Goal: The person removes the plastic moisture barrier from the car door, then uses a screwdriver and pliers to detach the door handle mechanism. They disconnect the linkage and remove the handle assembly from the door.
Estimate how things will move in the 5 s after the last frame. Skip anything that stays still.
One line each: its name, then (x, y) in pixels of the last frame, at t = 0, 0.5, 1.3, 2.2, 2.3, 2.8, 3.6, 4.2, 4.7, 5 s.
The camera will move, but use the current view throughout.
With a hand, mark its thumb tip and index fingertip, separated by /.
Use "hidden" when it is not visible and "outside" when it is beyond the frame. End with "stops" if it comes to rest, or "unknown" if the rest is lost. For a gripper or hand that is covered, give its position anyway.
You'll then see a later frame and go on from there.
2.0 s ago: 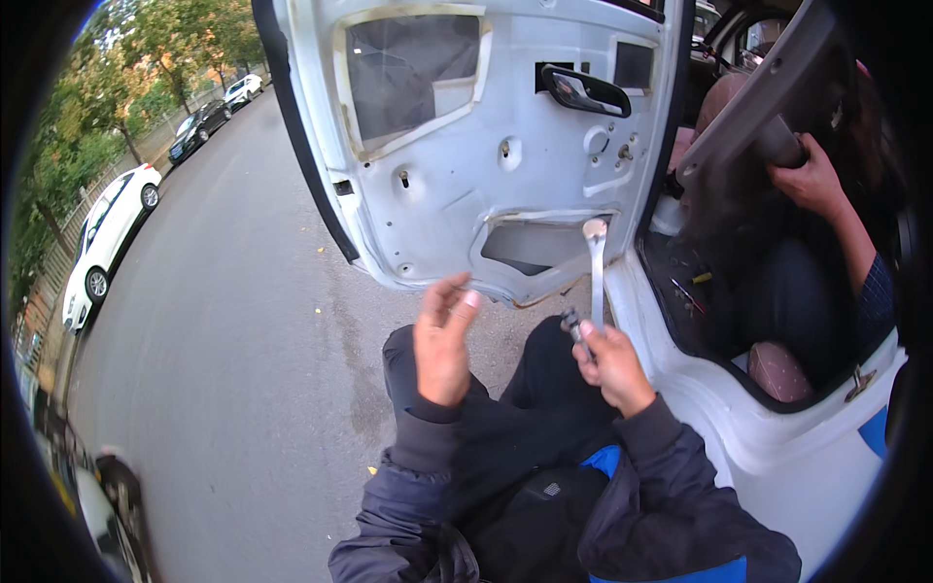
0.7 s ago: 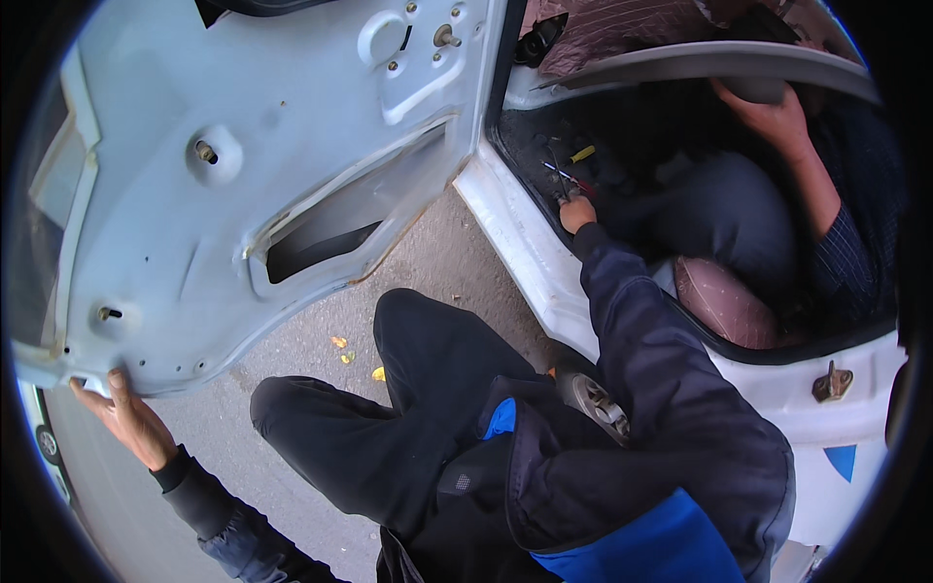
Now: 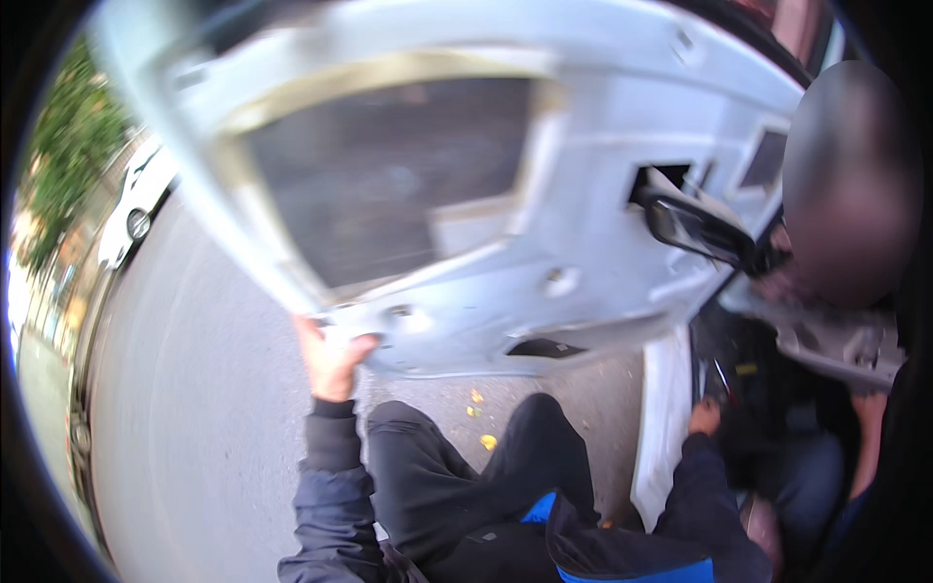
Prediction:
white car door: (532, 219) (557, 183) (585, 184) (560, 173) (558, 177) (539, 167) (541, 182) stops
clear plastic sheet with taped edges: (394, 175) (394, 175) (447, 170) (454, 324) (452, 346) (449, 345) (443, 349) (466, 351) (440, 365) (438, 368)
left hand: (369, 338)/(313, 289) (391, 320)/(308, 257) (402, 322)/(312, 259) (386, 321)/(303, 263) (390, 323)/(302, 263) (387, 326)/(302, 262) (258, 298)/(335, 305) (326, 327)/(359, 338) (318, 336)/(353, 328) (330, 348)/(361, 330)
right hand: (702, 402)/(702, 399) (607, 314)/(624, 265) (652, 86)/(668, 75) (600, 420)/(600, 415) (599, 437)/(599, 431) (608, 428)/(612, 417) (592, 418)/(595, 414) (604, 405)/(601, 400) (584, 414)/(579, 410) (581, 418)/(577, 413)

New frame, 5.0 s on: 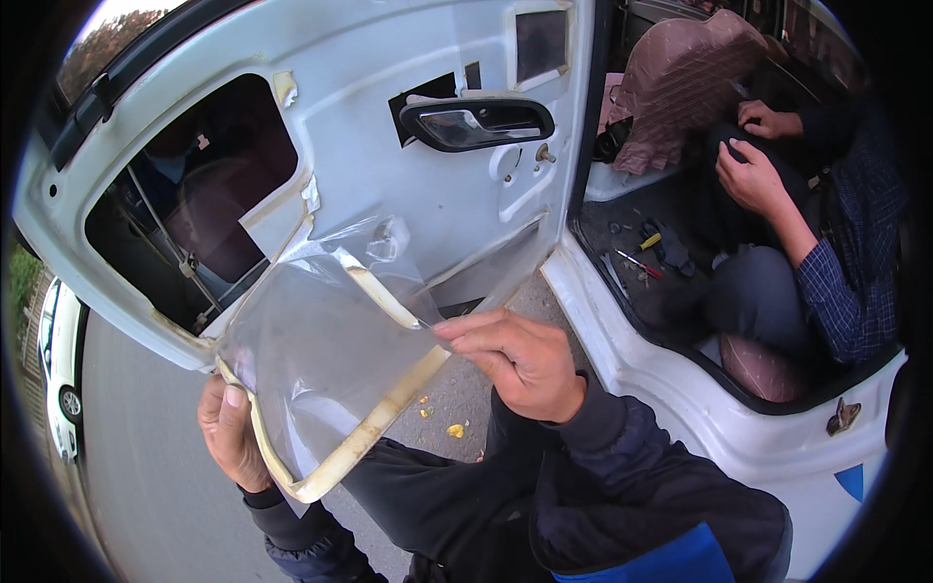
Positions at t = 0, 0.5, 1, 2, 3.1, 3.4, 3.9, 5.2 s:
white car door: (335, 175) (335, 175) (335, 175) (335, 175) (335, 175) (335, 175) (339, 201) (308, 222)
clear plastic sheet with taped edges: (328, 367) (371, 360) (402, 425) (468, 412) (632, 218) (632, 218) (632, 218) hidden
left hand: (232, 389)/(252, 365) (254, 393)/(273, 388) (272, 414)/(292, 411) (372, 430)/(391, 431) (287, 442)/(297, 428) (243, 435)/(234, 416) (180, 339)/(153, 333) (167, 368)/(164, 347)
right hand: (474, 346)/(463, 343) (480, 392)/(475, 390) (505, 437)/(503, 436) (561, 392)/(531, 379) (637, 329)/(617, 328) (614, 337)/(612, 331) (633, 283)/(635, 277) (657, 269)/(664, 264)

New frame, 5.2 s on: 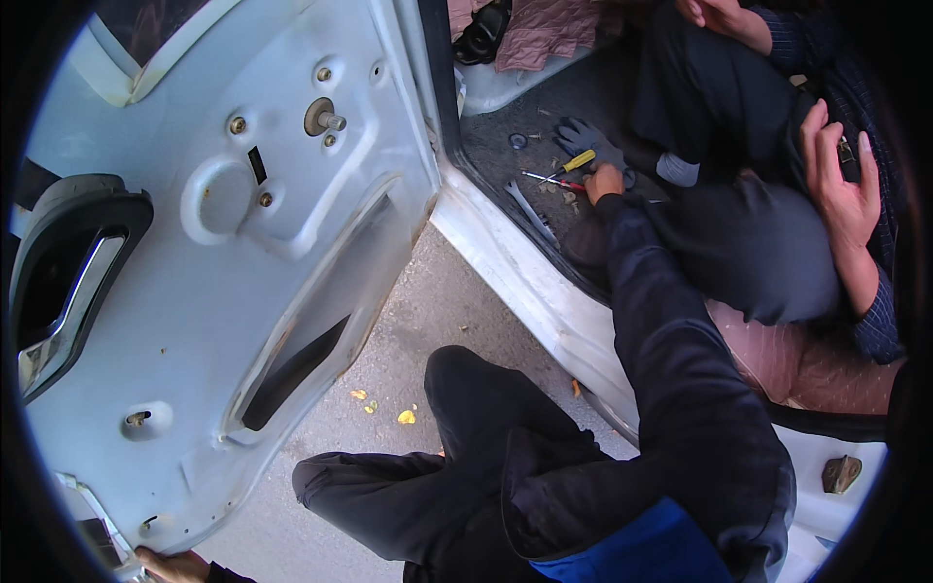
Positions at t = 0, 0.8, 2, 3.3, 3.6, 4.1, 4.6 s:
white car door: (131, 335) (128, 302) (102, 301) (102, 354) stops
dark gray window crank: hidden (527, 134) (410, 152) (386, 374) (431, 93) (386, 73) (393, 66)
left hand: (134, 547)/(121, 518) (134, 516)/(114, 499) (144, 528)/(107, 528) (313, 442)/(328, 387) (284, 472)/(291, 429) (300, 488)/(305, 463) (304, 498)/(310, 477)
right hand: (585, 178)/(593, 169) (554, 152)/(552, 115) (457, 149)/(447, 95) (432, 373)/(408, 298) (438, 79)/(447, 41) (379, 51)/(379, 22) (382, 52)/(393, 14)

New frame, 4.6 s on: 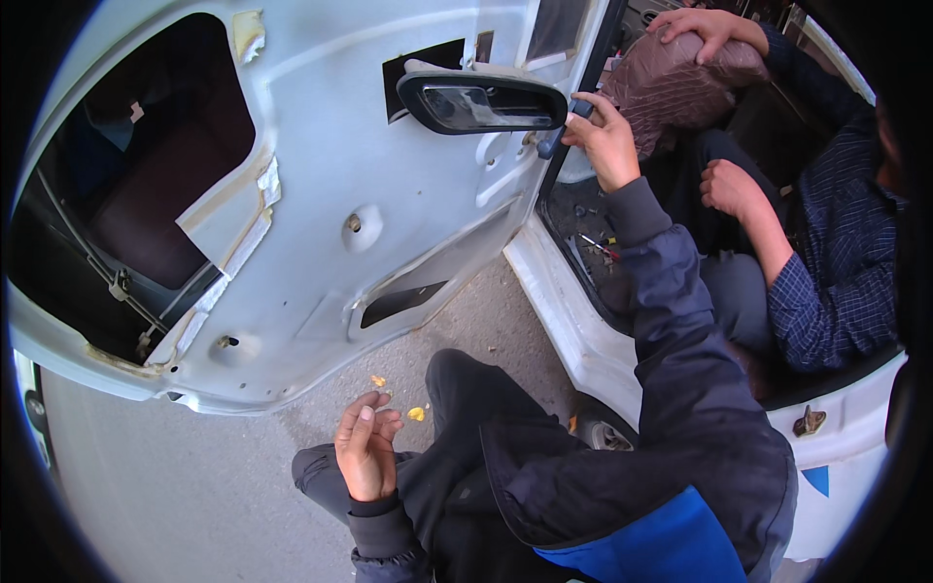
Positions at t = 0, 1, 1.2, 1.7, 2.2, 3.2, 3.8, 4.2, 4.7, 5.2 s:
white car door: (318, 168) (329, 167) (331, 168) (327, 159) (330, 138) (315, 156) (317, 159) (319, 162) (325, 162) (332, 165)
dark gray window crank: (561, 128) (552, 135) (551, 134) (559, 129) (527, 155) (521, 183) (515, 174) (526, 170) (556, 142) (561, 131)
left hand: (363, 409)/(373, 394) (164, 404)/(159, 356) (162, 399)/(161, 353) (165, 391)/(148, 343) (176, 387)/(147, 334) (178, 386)/(152, 338) unknown
right hand: (563, 118)/(569, 99) (541, 149)/(553, 129) (536, 148)/(550, 126) (571, 114)/(576, 109) (512, 171)/(520, 175) (524, 184)/(532, 185) (516, 180)/(528, 180) (522, 191)/(533, 189) (566, 144)/(571, 140) (578, 114)/(583, 110)

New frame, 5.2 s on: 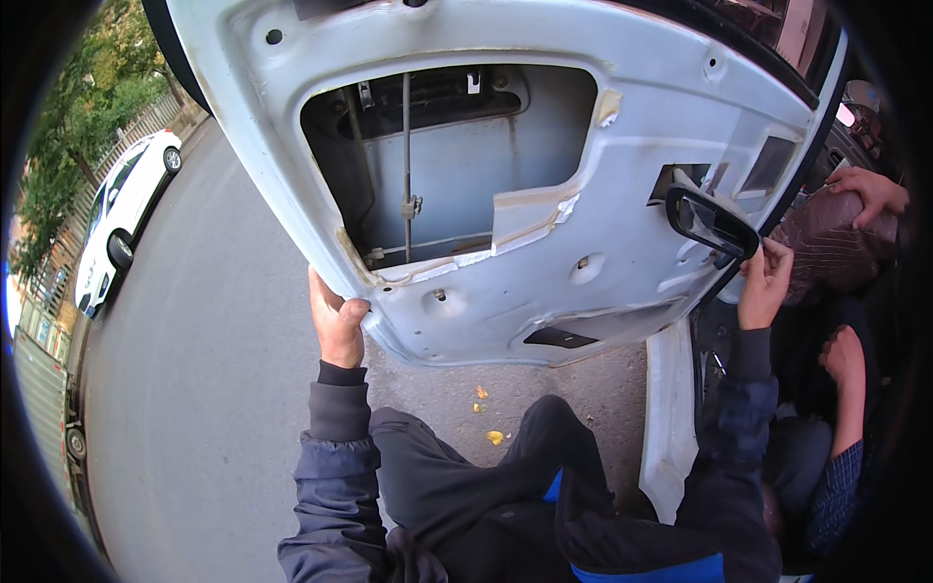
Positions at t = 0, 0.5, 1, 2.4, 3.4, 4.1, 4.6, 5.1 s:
white car door: (571, 204) (542, 188) (490, 186) (455, 202) (578, 220) (577, 222) (582, 235) (583, 234)
red-handled screwdriver: (726, 376) (726, 376) (726, 376) (725, 378) (645, 321) (598, 181) (611, 178) (631, 183)
left hand: (357, 300)/(331, 247) (324, 285)/(325, 267) (285, 271)/(288, 246) (265, 290)/(273, 262) (374, 258)/(263, 173) (384, 254)/(272, 173) (382, 262)/(262, 182) (352, 303)/(240, 200)
right hand: (757, 244)/(761, 242) (724, 302)/(735, 284) (691, 414)/(701, 408) (723, 381)/(724, 388) (665, 396)/(669, 323) (626, 226)/(608, 198) (639, 226)/(620, 146) (653, 211)/(666, 159)

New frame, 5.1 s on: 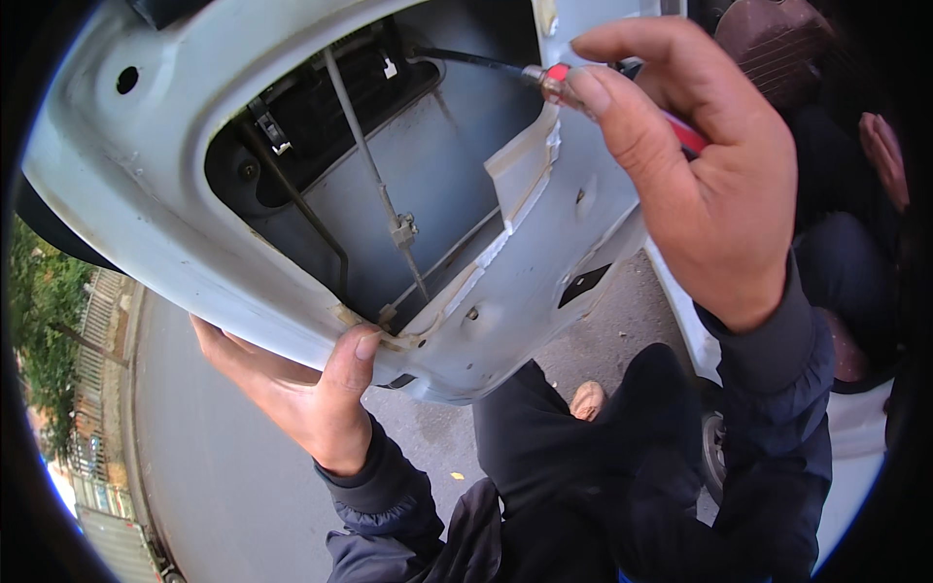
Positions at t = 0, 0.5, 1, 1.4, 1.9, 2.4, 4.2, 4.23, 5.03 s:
red-handled screwdriver: (554, 80) (572, 62) (559, 86) (564, 76) (566, 76) (572, 80) (498, 55) (497, 57) (437, 70)
left hand: (348, 324)/(209, 280) (340, 348)/(211, 306) (365, 351)/(222, 320) (369, 358)/(231, 324) (366, 352)/(222, 318) (362, 348)/(215, 309) (377, 77)/(390, 52) (377, 74)/(390, 49) (368, 58)/(386, 42)
right hand: (589, 97)/(578, 46) (614, 102)/(613, 48) (607, 129)/(600, 57) (638, 126)/(623, 47) (616, 99)/(632, 14) (611, 118)/(618, 46) (512, 72)/(507, 14) (506, 72)/(501, 12) (514, 91)/(476, 74)

